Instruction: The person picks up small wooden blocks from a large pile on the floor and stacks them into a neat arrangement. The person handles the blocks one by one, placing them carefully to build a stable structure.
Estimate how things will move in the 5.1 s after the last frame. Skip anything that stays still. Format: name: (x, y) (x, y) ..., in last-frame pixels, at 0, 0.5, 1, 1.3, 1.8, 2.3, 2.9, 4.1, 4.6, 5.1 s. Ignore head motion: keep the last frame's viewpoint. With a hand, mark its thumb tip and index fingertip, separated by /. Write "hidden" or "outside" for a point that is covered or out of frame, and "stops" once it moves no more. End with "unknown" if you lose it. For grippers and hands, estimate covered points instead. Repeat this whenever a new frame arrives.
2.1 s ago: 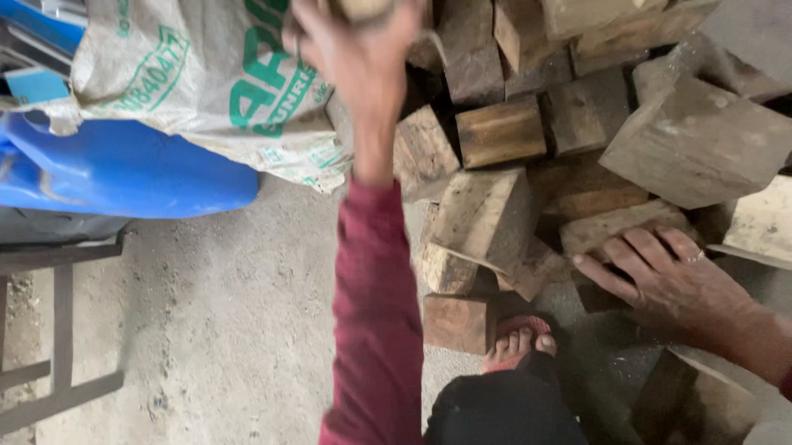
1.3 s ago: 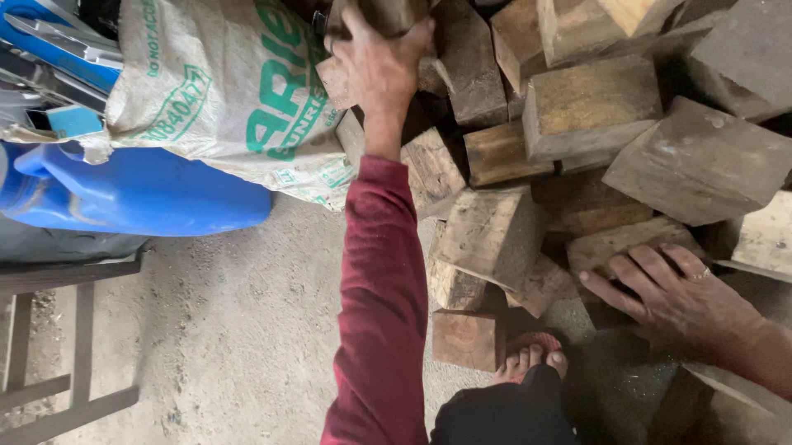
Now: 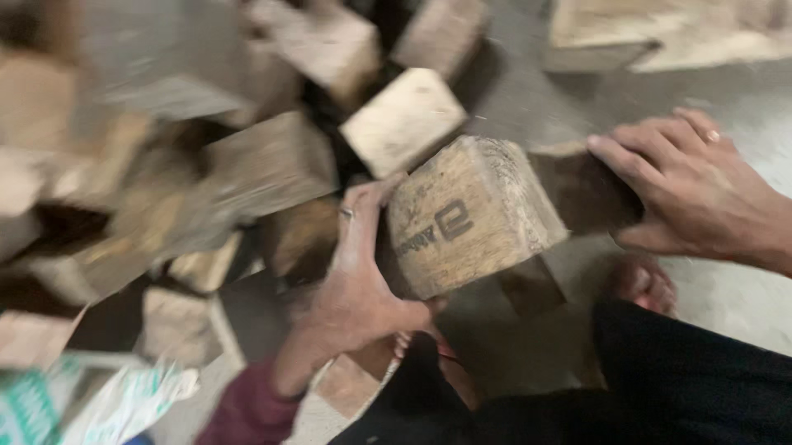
dark brown wooden block: (584, 188) (629, 176) (605, 167) (612, 178) (614, 206) (617, 205) (586, 159) (572, 158) (577, 158) (584, 159)
wooden block with black logo stamp: (474, 216) (570, 158) (566, 149) (626, 126) hidden hidden hidden hidden hidden hidden
yellowish-brown wooden block: hidden hidden hidden hidden hidden hidden hidden (94, 286) (293, 254) (293, 254)
rough orange-brown wooden block: hidden hidden hidden hidden hidden hidden hidden (71, 100) (86, 111) (118, 145)
left hand: (436, 305)/(396, 175) (522, 191)/(571, 111) (517, 179)/(562, 107) (591, 171)/(636, 73) unknown
right hand: (623, 240)/(592, 140) (626, 226)/(646, 141) (604, 202)/(622, 132) (609, 210)/(628, 143) (611, 235)/(630, 173) (621, 237)/(629, 171) (581, 188)/(587, 124) (586, 182)/(559, 112) unknown

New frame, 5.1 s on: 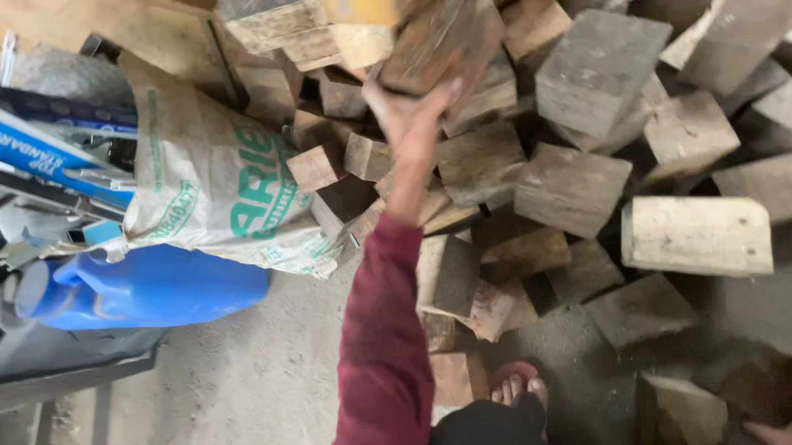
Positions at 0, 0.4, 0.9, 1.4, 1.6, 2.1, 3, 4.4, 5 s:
dark brown wooden block: (734, 396) (740, 401) outside outside outside (692, 343) (648, 329) outside outside
rough orange-brown wooden block: (439, 47) (775, 324) outside outside outside (600, 322) (588, 368) stops
pale block with dark stained side: hidden hidden hidden hidden hidden hidden (392, 124) (763, 396) (768, 399)
left hand: (458, 85)/(384, 64) (683, 371)/(729, 244) (738, 394)/outside (776, 420)/outside (749, 430)/outside (587, 366)/(586, 315) (407, 153)/(383, 118) (786, 419)/outside outside

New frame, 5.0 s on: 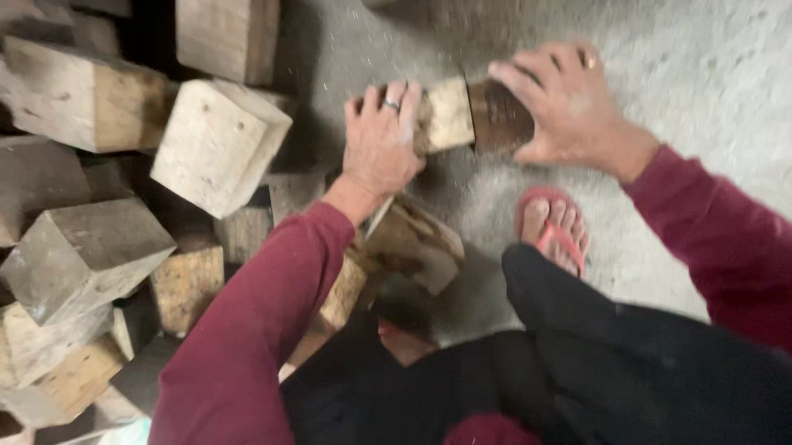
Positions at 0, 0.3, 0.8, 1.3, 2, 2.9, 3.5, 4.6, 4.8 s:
dark brown wooden block: (500, 115) (504, 116) (490, 121) (473, 116) (426, 159) (259, 300) (234, 324) (249, 287) (251, 297)
tan wooden block: (49, 336) (49, 336) (49, 336) (49, 336) (49, 336) (43, 351) outside outside outside
pale block with dark stained side: (442, 116) (447, 120) (428, 131) (379, 129) (370, 206) (278, 367) stops
left hand: (420, 158)/(417, 83) (415, 167)/(417, 95) (418, 163)/(399, 63) (368, 138)/(344, 107) (372, 265)/(289, 162) (100, 359)/outside outside (102, 392)/(47, 438) (64, 398)/outside
right hand: (521, 158)/(498, 76) (518, 161)/(500, 78) (508, 160)/(483, 80) (499, 156)/(472, 76) (460, 201)/(419, 124) (314, 322)/(219, 273) (264, 338)/(198, 299) (281, 287)/(207, 271) (277, 298)/(197, 279)

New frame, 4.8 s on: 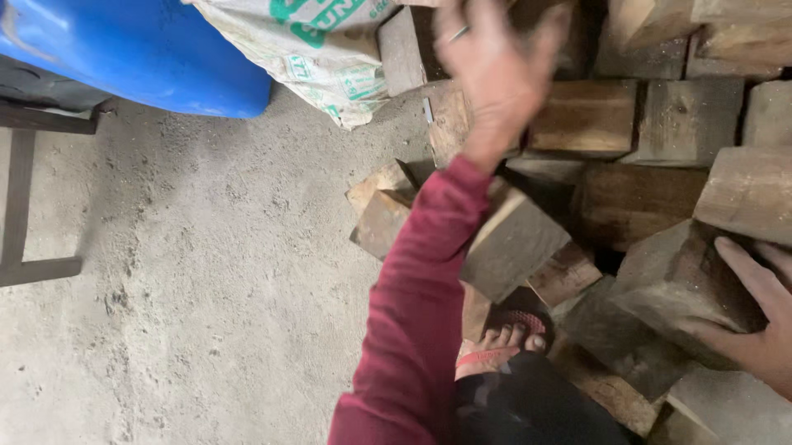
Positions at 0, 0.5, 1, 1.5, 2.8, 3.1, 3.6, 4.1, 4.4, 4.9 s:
dark brown wooden block: (687, 287) (681, 276) (696, 287) (698, 283) outside outside outside outside outside outside
grey block with rounded corners: (411, 49) (402, 64) (368, 132) (364, 129) outside outside outside outside outside outside
left hand: (521, 26)/(444, 4) (412, 62)/(362, 55) (380, 199)/(299, 160) (379, 187)/(291, 146) outside outside outside outside outside outside
right hand: (685, 315)/(720, 230) (687, 303)/(709, 221) (677, 316)/(703, 239) (690, 304)/(716, 227) outside outside outside outside outside outside

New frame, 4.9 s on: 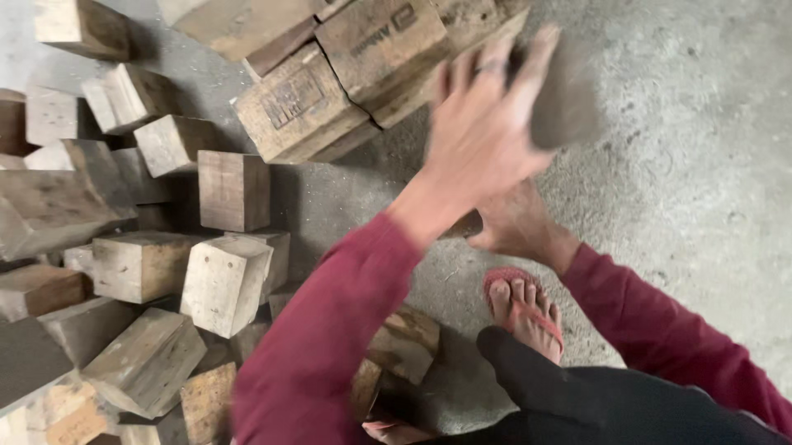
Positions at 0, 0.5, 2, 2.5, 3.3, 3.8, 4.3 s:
dark brown wooden block: (464, 225) (464, 214) (343, 269) (351, 279) (381, 241) (369, 273) (358, 273)
grey block with rounded corners: (557, 99) outside hidden hidden hidden hidden hidden
large grey-brown wooden block: (145, 361) (145, 361) (164, 428) outside hidden hidden hidden
brown weathered wooden block: (210, 400) (210, 400) (210, 400) (210, 400) outside outside outside
olive-grey wooden block: (219, 401) (219, 401) (219, 401) (219, 401) (219, 401) (219, 401) (245, 378)
left hand: (546, 146)/(538, 26) (531, 10)/outside (216, 406)/outside outside (293, 410)/(243, 403) outside (263, 405)/(195, 413)
right hand: (466, 235)/(463, 187) (471, 242)/(458, 181) (384, 275)/(321, 256) (394, 282)/(313, 267) (421, 252)/(352, 227) (409, 278)/(332, 255) (405, 276)/(320, 261)

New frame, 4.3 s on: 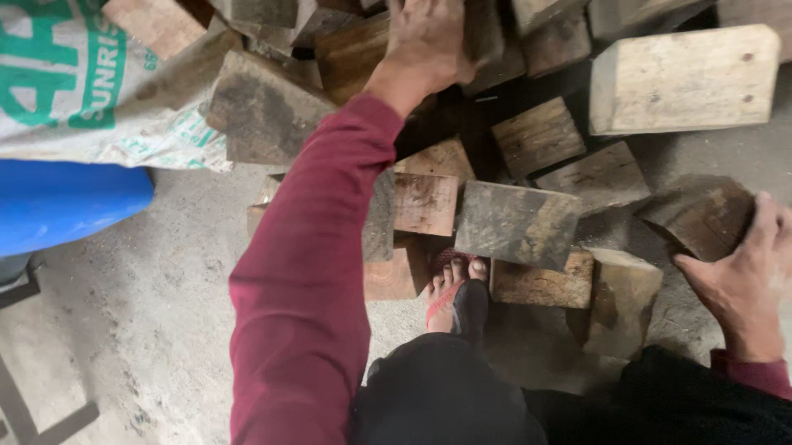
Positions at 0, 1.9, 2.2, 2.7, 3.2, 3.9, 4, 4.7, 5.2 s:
dark brown wooden block: (699, 218) (680, 216) (691, 216) (682, 212) (676, 207) (665, 204) (669, 206) (679, 210) (661, 205)
olive-grey wooden block: (480, 40) (440, 64) (440, 64) (440, 64) hidden hidden hidden hidden hidden
smooth grey wooden block: hidden outside (656, 178) (642, 241) stops
pinkish-brown wooden block: hidden hidden (549, 45) (583, 107) (568, 151) (578, 207) stops
small pale block with nail holes: hidden hidden outside outside outside (543, 148) (547, 125) stops
grey-beige wooden block: hidden hidden hidden hidden hidden hidden hidden outside (593, 4)
left hand: (470, 85)/outside (663, 54)/outside (605, 257)/(608, 216) (569, 150)/(574, 60) (569, 26)/outside (526, 193)/(556, 107) (577, 126)/(593, 14) (521, 28)/outside outside
right hand: (680, 261)/(767, 194) (661, 254)/(736, 203) (655, 245)/(731, 202) (652, 246)/(722, 194) (654, 241)/(725, 192) (684, 228)/(708, 199) (684, 231)/(710, 202) (656, 229)/(721, 187) (633, 231)/(706, 182)

